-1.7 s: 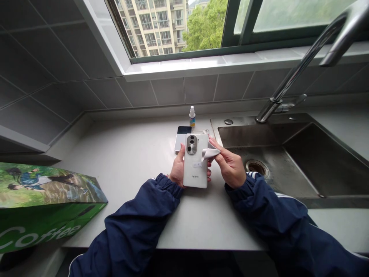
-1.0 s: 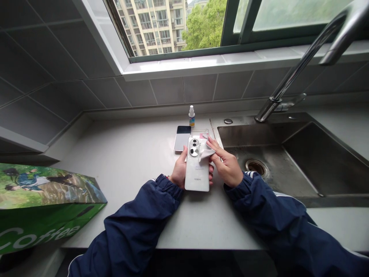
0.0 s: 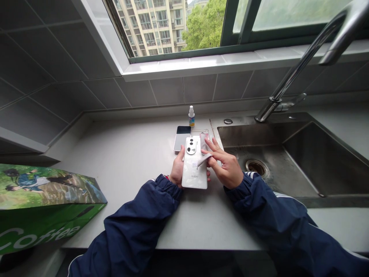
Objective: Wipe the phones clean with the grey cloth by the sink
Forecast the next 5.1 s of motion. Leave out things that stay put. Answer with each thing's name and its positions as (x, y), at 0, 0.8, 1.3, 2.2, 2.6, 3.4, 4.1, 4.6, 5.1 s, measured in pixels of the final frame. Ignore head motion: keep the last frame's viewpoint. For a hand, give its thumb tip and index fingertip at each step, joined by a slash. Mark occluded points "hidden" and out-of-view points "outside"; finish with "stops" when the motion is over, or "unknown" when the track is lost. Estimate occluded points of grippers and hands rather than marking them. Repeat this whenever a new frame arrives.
white OPPO phone: (195, 162) (188, 158) (183, 155) (189, 159) (195, 163) (196, 169) (193, 160) (188, 156) (186, 156)
grey cloth: (204, 158) (197, 158) (194, 163) (195, 168) (199, 165) (199, 164) (190, 160) (185, 163) (184, 165)
left hand: (184, 147)/(208, 152) (177, 145)/(197, 143) (171, 144)/(195, 144) (181, 143)/(202, 142) (188, 145)/(208, 144) (193, 150)/(207, 146) (179, 145)/(204, 148) (171, 144)/(200, 148) (171, 144)/(199, 146)
right hand: (208, 159)/(200, 150) (205, 169)/(194, 161) (204, 175)/(193, 169) (194, 178)/(189, 157) (199, 168)/(200, 143) (201, 168)/(200, 144) (193, 185)/(182, 168) (193, 192)/(179, 179) (195, 190)/(181, 181)

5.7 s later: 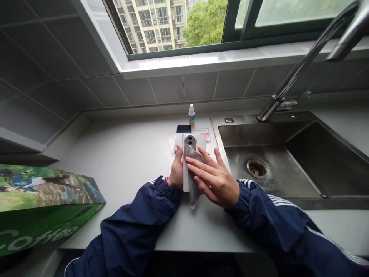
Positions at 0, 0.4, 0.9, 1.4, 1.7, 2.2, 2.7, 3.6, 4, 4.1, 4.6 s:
white OPPO phone: (193, 161) (193, 162) (192, 162) (194, 164) (197, 166) (197, 169) (193, 164) (196, 170) (195, 167) stops
grey cloth: (194, 172) (196, 174) (198, 174) (202, 170) (205, 165) (204, 161) (194, 154) (198, 149) (201, 146) (203, 145) (204, 143)
left hand: (179, 145)/(205, 147) (181, 144)/(202, 144) (182, 144)/(207, 147) (184, 144)/(209, 143) (188, 147)/(213, 152) (193, 150)/(211, 152) (183, 145)/(203, 148) (186, 148)/(210, 147) (180, 147)/(204, 146) (180, 146)/(208, 148) (179, 146)/(212, 151)
right hand: (198, 178)/(186, 166) (201, 175)/(189, 164) (203, 173)/(192, 165) (205, 168)/(196, 155) (209, 162)/(206, 141) (208, 165)/(206, 142) (197, 181)/(187, 159) (201, 168)/(197, 148) (206, 166)/(196, 155) (206, 165)/(198, 151) (206, 163)/(202, 145)

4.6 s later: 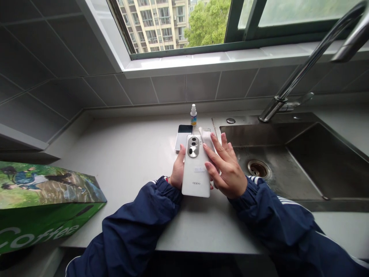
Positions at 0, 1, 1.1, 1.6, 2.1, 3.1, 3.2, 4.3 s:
white OPPO phone: (196, 166) (194, 159) (195, 159) (194, 162) (196, 163) (194, 159) stops
grey cloth: (207, 143) (186, 171) (187, 171) (191, 160) (195, 160) (191, 167) (191, 168) (187, 180)
left hand: (182, 145)/(214, 151) (181, 144)/(208, 149) (180, 144)/(209, 151) (183, 144)/(211, 146) (183, 144)/(208, 145) (182, 145)/(208, 154) stops
right hand: (208, 163)/(204, 145) (195, 198)/(183, 180) (196, 196)/(183, 180) (196, 186)/(188, 167) (203, 176)/(193, 167) (195, 196)/(184, 177) (195, 196)/(184, 178) (199, 191)/(191, 190)

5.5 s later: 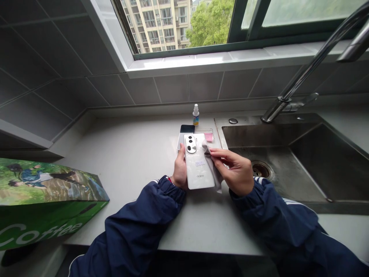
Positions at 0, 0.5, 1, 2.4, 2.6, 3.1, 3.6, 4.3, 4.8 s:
white OPPO phone: (198, 162) (190, 156) (192, 155) (210, 135) stops
black-screened smartphone: (186, 131) (186, 131) (186, 131) (186, 131) (186, 131) (190, 133) (193, 135) (232, 156) (224, 167)
grey cloth: (213, 165) (219, 173) (209, 178) (218, 173) (218, 172) (222, 170) (220, 163) (222, 155) (208, 152)
left hand: (184, 145)/(208, 143) (173, 143)/(200, 145) (179, 141)/(199, 146) (181, 143)/(173, 133) (180, 143)/(172, 135) (198, 140)/(179, 124) (192, 141)/(171, 128) (188, 142)/(203, 142) (190, 143)/(209, 149)
right hand: (215, 160)/(210, 155) (207, 168)/(205, 166) (200, 178)/(204, 174) (211, 153)/(214, 150) (212, 153)/(217, 145) (219, 148)/(220, 143) (223, 149)/(222, 142) (230, 145)/(224, 139) (212, 174)/(198, 164)

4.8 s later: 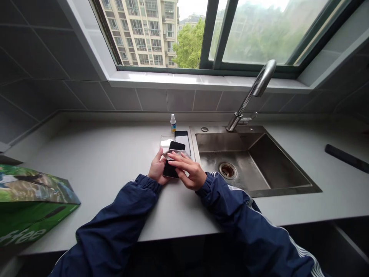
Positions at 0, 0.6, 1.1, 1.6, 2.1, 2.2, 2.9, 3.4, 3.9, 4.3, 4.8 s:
black-screened smartphone: (174, 159) (179, 164) (183, 164) (186, 163) (186, 164) (185, 163) (182, 156) (188, 165) (181, 156) (189, 166) (182, 156)
grey cloth: (176, 154) (178, 146) (182, 148) (182, 148) (179, 151) (181, 154) (173, 162) (189, 150) (174, 161) (190, 150) (173, 161)
left hand: (164, 147)/(181, 152) (166, 149)/(181, 146) (168, 150)/(180, 146) (167, 150)/(179, 146) (166, 149)/(180, 147) (165, 149)/(180, 149) (154, 148)/(174, 149) (166, 150)/(181, 148) (156, 147)/(175, 149) (169, 151)/(183, 149) (156, 147)/(175, 147)
right hand: (179, 171)/(167, 163) (173, 166)/(178, 146) (174, 166)/(177, 147) (172, 167)/(176, 148) (170, 172)/(173, 151) (167, 178)/(167, 156) (164, 192)/(160, 172) (174, 166)/(178, 146) (165, 187)/(161, 171) (175, 166)/(179, 146) (165, 189)/(161, 169)

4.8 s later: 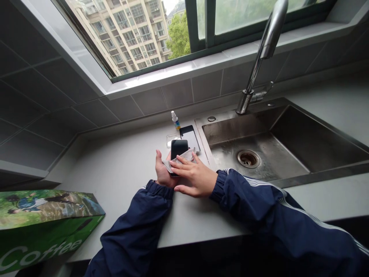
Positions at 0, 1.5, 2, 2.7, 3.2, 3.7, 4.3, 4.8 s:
black-screened smartphone: (179, 155) (181, 159) (183, 160) (179, 159) (182, 166) (178, 159) (182, 165) (180, 162)
grey cloth: (180, 159) (180, 145) (183, 149) (181, 157) (189, 145) (179, 160) (183, 143) (180, 151)
left hand: (159, 149)/(180, 144) (164, 150)/(177, 143) (169, 150)/(183, 144) (165, 149)/(180, 143) (174, 150)/(188, 145) (163, 149)/(179, 143) (169, 149)/(185, 143) (169, 150)/(184, 144)
right hand: (175, 190)/(169, 170) (181, 168)/(181, 147) (180, 171)/(178, 150) (181, 176)/(174, 161) (185, 163)/(183, 144) (179, 183)/(171, 167) (186, 162)/(185, 143) (183, 170)/(177, 152)

